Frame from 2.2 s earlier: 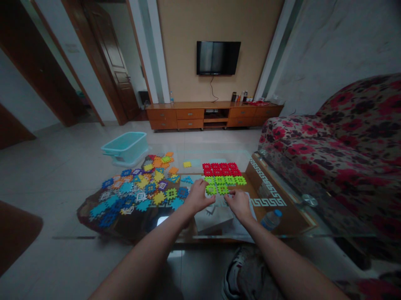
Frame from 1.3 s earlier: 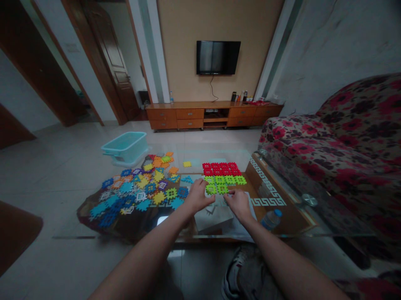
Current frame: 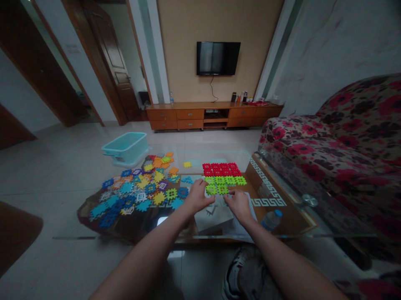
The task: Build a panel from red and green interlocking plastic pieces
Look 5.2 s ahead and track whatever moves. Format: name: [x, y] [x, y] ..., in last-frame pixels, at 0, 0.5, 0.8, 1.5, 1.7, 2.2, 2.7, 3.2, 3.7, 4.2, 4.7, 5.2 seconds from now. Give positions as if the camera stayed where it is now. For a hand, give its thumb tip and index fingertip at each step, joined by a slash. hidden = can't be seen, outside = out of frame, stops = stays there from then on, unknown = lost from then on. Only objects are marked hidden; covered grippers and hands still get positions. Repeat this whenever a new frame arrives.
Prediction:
lime green interlocking square piece: [171, 194] [171, 194] [171, 194] [171, 194] [172, 194] [171, 194] [193, 196] [204, 197] [205, 198] [205, 200] [201, 199] [199, 198]
lime green interlocking square piece: [157, 162] [157, 162] [157, 162] [157, 162] [157, 162] [157, 162] [157, 162] [157, 162] [157, 162] [157, 162] [157, 162] [168, 156]
left hand: [213, 197]/[211, 187] [214, 196]/[211, 187] [210, 197]/[209, 187] [169, 196]/[170, 187] [171, 199]/[174, 187] [172, 199]/[176, 189] [196, 195]/[194, 190] [202, 194]/[198, 193] [199, 198]/[197, 202] [173, 183]/[173, 178] [169, 171]/[167, 169] [171, 167]/[170, 166]
right hand: [227, 194]/[229, 194] [227, 194]/[229, 193] [228, 196]/[230, 193] [212, 208]/[211, 210] [209, 209]/[209, 211] [210, 210]/[210, 212] [199, 204]/[200, 198] [205, 192]/[207, 192] [204, 195]/[204, 192] [204, 197]/[202, 195] [203, 204]/[200, 203] [202, 206]/[199, 204]

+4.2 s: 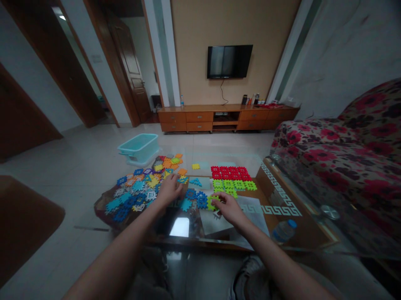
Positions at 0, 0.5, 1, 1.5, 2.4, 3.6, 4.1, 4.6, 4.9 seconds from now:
lime green interlocking square piece: [213, 203] [208, 202] [207, 202] [211, 204] [216, 195] [214, 194] stops
lime green interlocking square piece: [167, 163] [167, 163] [177, 158] [183, 169] [207, 196] [203, 191] stops
left hand: [181, 184]/[182, 178] [177, 172]/[176, 170] [180, 168]/[178, 167] [180, 175]/[182, 175] [209, 196]/[207, 196] [207, 194]/[203, 191] [207, 193]/[203, 189] [208, 193]/[203, 192] [209, 193]/[208, 192]
right hand: [212, 199]/[210, 197] [211, 207]/[207, 205] [210, 208]/[206, 206] [213, 206]/[209, 203] [216, 194]/[216, 189] [216, 193]/[218, 189] [217, 193]/[220, 188] [218, 191]/[221, 186] [216, 194]/[221, 187]

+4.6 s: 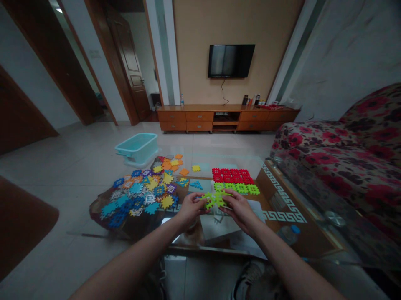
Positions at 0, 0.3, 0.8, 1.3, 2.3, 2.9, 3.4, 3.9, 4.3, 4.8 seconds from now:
lime green interlocking square piece: [219, 199] [219, 197] [217, 198] [214, 199] [216, 203] [215, 203] [216, 204] [216, 204] [218, 206] [218, 207]
lime green interlocking square piece: [210, 199] [210, 199] [212, 197] [211, 197] [214, 202] [213, 203] [214, 203] [213, 203] [215, 206] [215, 207]
left hand: [211, 198]/[205, 197] [213, 199]/[211, 197] [215, 203]/[213, 192] [215, 203]/[210, 193] [214, 206]/[210, 202] [214, 208]/[210, 202] [214, 208]/[210, 202] [215, 210]/[210, 203] [214, 218]/[215, 200] [213, 218]/[216, 203]
right hand: [222, 197]/[224, 191] [219, 199]/[224, 192] [218, 199]/[219, 193] [215, 202]/[213, 196] [217, 211]/[212, 195] [216, 213]/[212, 195] [217, 214]/[212, 196] [217, 215]/[211, 199] [220, 215]/[214, 199] [220, 218]/[215, 200]

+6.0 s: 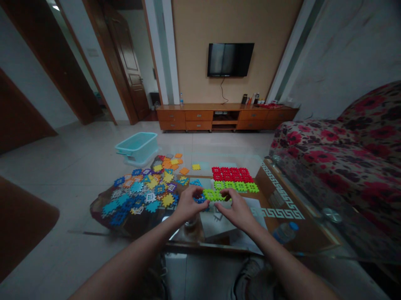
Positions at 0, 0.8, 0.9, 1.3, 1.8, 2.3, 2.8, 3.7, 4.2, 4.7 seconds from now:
lime green interlocking square piece: [220, 196] [220, 194] [219, 195] [220, 194] [220, 195] [221, 193] [232, 192] [247, 196] stops
lime green interlocking square piece: [209, 195] [210, 194] [209, 194] [210, 194] [210, 195] [210, 193] [221, 193] [233, 195] stops
left hand: [208, 202]/[205, 193] [210, 200]/[205, 193] [210, 200]/[205, 193] [210, 201]/[206, 192] [211, 201]/[206, 193] [211, 200]/[206, 192] [209, 196]/[206, 189] [213, 200]/[210, 193] [213, 202]/[211, 195] [215, 203]/[212, 196]
right hand: [217, 203]/[220, 194] [217, 199]/[219, 200] [217, 199]/[219, 200] [218, 200]/[219, 200] [218, 200]/[218, 200] [219, 198]/[219, 198] [231, 196]/[232, 196] [253, 202]/[254, 201] stops

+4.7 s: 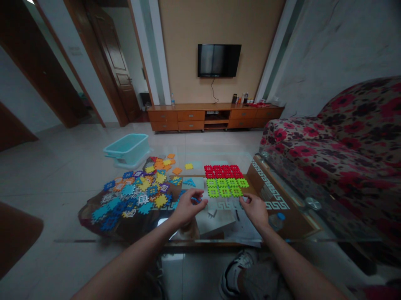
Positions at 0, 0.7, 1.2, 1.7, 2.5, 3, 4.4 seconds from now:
left hand: [207, 200]/[204, 193] [207, 201]/[205, 194] [206, 201]/[205, 194] [206, 201]/[205, 195] [207, 201]/[205, 195] [206, 201]/[205, 195] [196, 200]/[198, 193]
right hand: [242, 197]/[243, 196] [241, 197]/[243, 196] [241, 197]/[243, 195] [241, 197]/[243, 196] [241, 197]/[243, 196] [241, 197]/[243, 196] [204, 201]/[200, 198]

